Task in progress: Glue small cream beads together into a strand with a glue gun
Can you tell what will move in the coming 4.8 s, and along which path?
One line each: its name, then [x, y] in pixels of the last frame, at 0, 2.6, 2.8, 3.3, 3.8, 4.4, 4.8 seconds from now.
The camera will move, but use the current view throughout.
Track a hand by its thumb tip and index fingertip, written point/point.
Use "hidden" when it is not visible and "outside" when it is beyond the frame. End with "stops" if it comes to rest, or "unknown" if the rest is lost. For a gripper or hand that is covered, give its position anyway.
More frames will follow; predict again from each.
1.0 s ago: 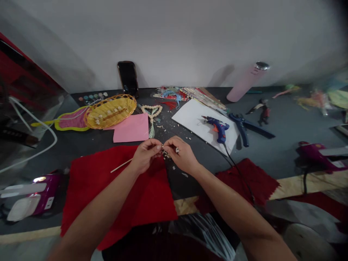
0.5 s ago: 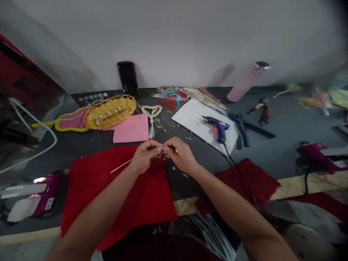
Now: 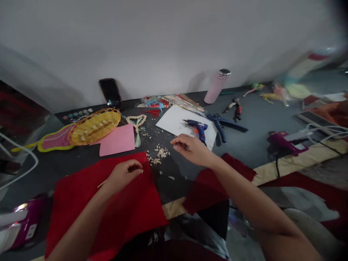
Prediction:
blue glue gun: [198, 128] [198, 128] [198, 128] [198, 127] [202, 122] [195, 126] [194, 129]
long clear glue stick: hidden [285, 91] [298, 108] [298, 152] [324, 169] [328, 197] [319, 202]
left hand: [142, 170]/[142, 170] [179, 112]/[179, 109] [200, 133]/[196, 132] [213, 135]/[198, 138] [208, 135]/[204, 137] [201, 142]/[196, 142] [200, 147]/[194, 146]
right hand: [178, 145]/[173, 143] [252, 92]/[249, 98] [257, 107]/[254, 112] [253, 135]/[246, 134] [262, 142]/[258, 136] [248, 150]/[240, 145] [232, 141]/[225, 137]

